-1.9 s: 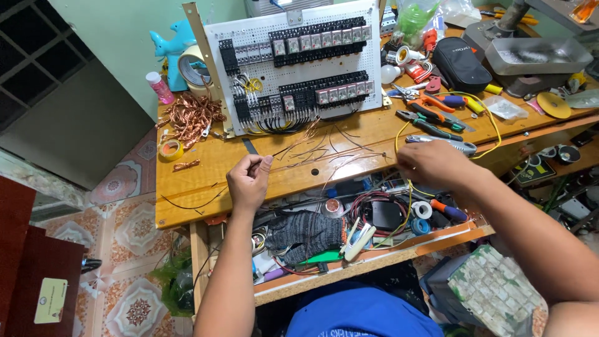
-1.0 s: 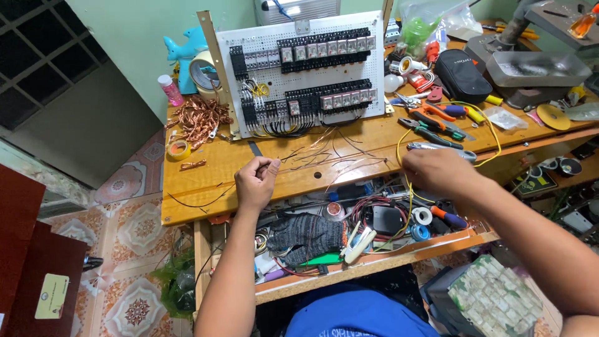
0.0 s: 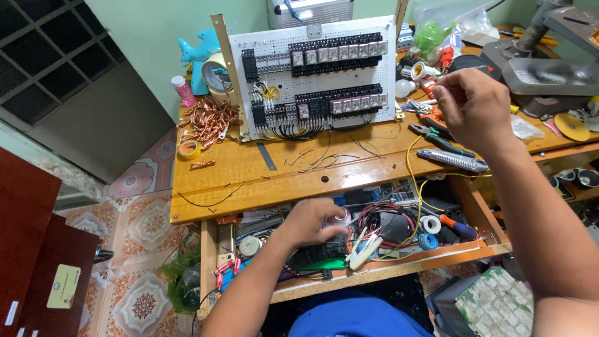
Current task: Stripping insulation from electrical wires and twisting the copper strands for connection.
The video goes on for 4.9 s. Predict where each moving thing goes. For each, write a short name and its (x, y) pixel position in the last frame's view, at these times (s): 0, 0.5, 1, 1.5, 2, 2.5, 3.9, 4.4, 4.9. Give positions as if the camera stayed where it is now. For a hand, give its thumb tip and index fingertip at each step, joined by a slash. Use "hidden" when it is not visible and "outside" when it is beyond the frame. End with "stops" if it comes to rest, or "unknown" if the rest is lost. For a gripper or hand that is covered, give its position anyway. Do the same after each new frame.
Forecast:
thin bare copper wire strands: (388, 154) (340, 142) (364, 127) (359, 133) (322, 158) (326, 163) (328, 175) (320, 166) (317, 164)
left hand: (348, 234)/(345, 218) (343, 187)/(328, 146) (319, 165)/(321, 162) (287, 164)/(288, 168) (304, 163)/(309, 160) (309, 172)/(315, 170) (322, 184)/(331, 178) (303, 178)/(310, 166) (299, 169)/(293, 151)
right hand: (436, 87)/(442, 89) (357, 129)/(359, 126) (434, 88)/(434, 97) (439, 98)/(439, 100) (362, 135)/(377, 103) (341, 160)/(338, 157) (335, 172)/(331, 169) (334, 162)/(331, 160) (340, 165)/(331, 156)

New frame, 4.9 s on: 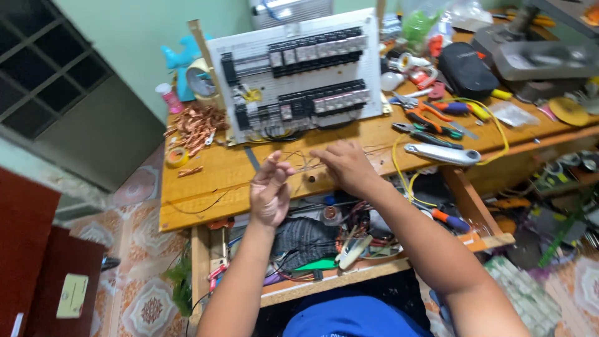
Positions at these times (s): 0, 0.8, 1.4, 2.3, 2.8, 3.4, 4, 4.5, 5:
thin bare copper wire strands: (301, 165) (391, 145) (390, 142) (412, 160) (283, 179) (338, 171) (317, 175) (303, 164) (321, 182)
left hand: (283, 171)/(276, 153) (349, 185)/(353, 171) (347, 187)/(350, 177) (335, 240)/(358, 217) (247, 147)/(236, 129) (303, 218)/(311, 203) (302, 178)/(313, 167) (293, 169)/(295, 157) (316, 185)/(325, 181)
right hand: (325, 164)/(315, 155) (425, 102)/(426, 101) (437, 95)/(433, 88) (477, 108)/(477, 101) (368, 227)/(366, 231) (382, 132)/(381, 127) (338, 191)/(331, 190) (332, 168)/(326, 162) (329, 178)/(327, 177)

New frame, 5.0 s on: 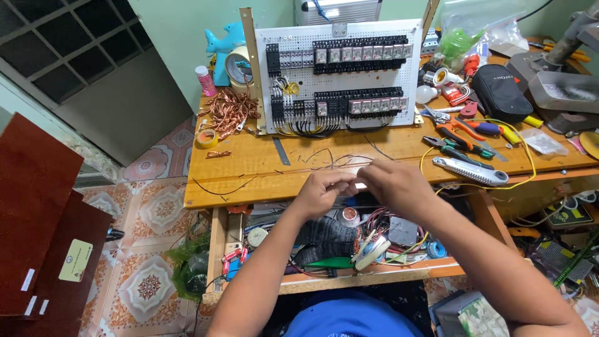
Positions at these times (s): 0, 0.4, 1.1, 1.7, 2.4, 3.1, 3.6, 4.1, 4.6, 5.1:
thin bare copper wire strands: (356, 181) (352, 176) (319, 147) (308, 140) (361, 178) (331, 168) (344, 163) (332, 141) (331, 158) (355, 175)
left hand: (348, 184)/(359, 180) (345, 180)/(351, 177) (309, 156)/(315, 145) (301, 153)/(304, 141) (350, 190)/(361, 191) (328, 163)/(331, 147) (332, 167)/(339, 171) (301, 150)/(309, 146) (322, 157)/(324, 136) (350, 186)/(353, 178)
right hand: (365, 178)/(363, 176) (359, 168)/(354, 168) (349, 185)/(347, 156) (365, 192)/(364, 179) (389, 157)/(388, 154) (347, 204)/(342, 201) (390, 150)/(369, 150) (403, 159)/(400, 156) (358, 198)/(355, 198) (381, 165)/(380, 169)

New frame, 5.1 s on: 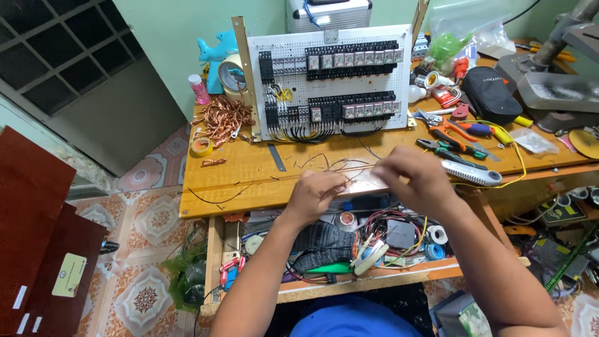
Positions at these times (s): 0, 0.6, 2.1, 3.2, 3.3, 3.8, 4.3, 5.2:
thin bare copper wire strands: (350, 180) (317, 151) (330, 160) (333, 175) (333, 176) (337, 179) (335, 172) (324, 167)
left hand: (346, 191)/(348, 183) (312, 159)/(312, 143) (310, 165)/(317, 164) (335, 180)/(335, 179) (333, 177)/(334, 180) (335, 181)/(339, 181) (336, 176)/(328, 168) (318, 167)/(314, 164)
right hand: (375, 170)/(374, 173) (342, 201)/(333, 195) (373, 146)/(368, 152) (345, 161)/(346, 160) (344, 167)/(341, 159) (332, 189)/(324, 173) (334, 182)/(330, 176) (333, 177)/(329, 171)

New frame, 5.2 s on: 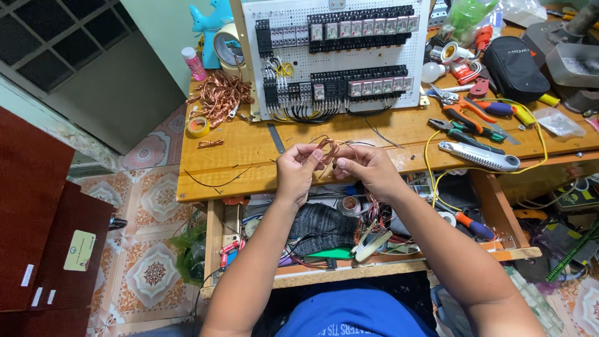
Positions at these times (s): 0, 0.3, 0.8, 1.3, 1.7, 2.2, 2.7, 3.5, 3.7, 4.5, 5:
thin bare copper wire strands: (328, 150) (327, 147) (342, 157) (332, 158) (337, 172) (339, 176) (339, 175) (334, 170) (330, 167) (329, 153) (327, 158)
left hand: (321, 149)/(317, 146) (320, 148)/(316, 147) (334, 160)/(334, 156) (323, 159)/(322, 152) (334, 169)/(331, 162) (334, 174)/(333, 165) (332, 170)/(333, 164) (333, 167)/(333, 163) (337, 175)/(334, 161) (319, 154)/(318, 150) (321, 159)/(317, 159)
right hand: (337, 161)/(332, 154) (338, 160)/(334, 157) (339, 165)/(337, 157) (349, 162)/(344, 141) (335, 180)/(330, 159) (340, 184)/(340, 171) (337, 182)/(338, 171) (340, 172)/(340, 170) (341, 171)/(340, 169) (349, 165)/(339, 139) (351, 153)/(349, 150)

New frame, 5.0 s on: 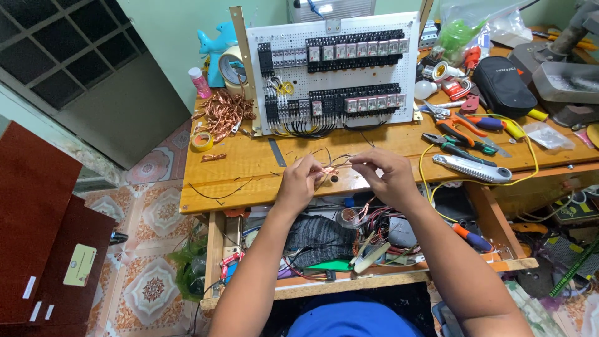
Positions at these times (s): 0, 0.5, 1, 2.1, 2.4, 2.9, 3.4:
thin bare copper wire strands: (328, 170) (319, 156) (325, 158) (338, 176) stops
left hand: (323, 172)/(318, 172) (313, 157)/(308, 158) (317, 158)/(313, 157) (335, 179)/(333, 174) stops
right hand: (351, 165)/(349, 162) (345, 174)/(341, 172) (348, 170)/(343, 162) (341, 188)/(336, 184) (340, 185)/(340, 186) (342, 186)/(342, 186) (340, 182)/(343, 176)

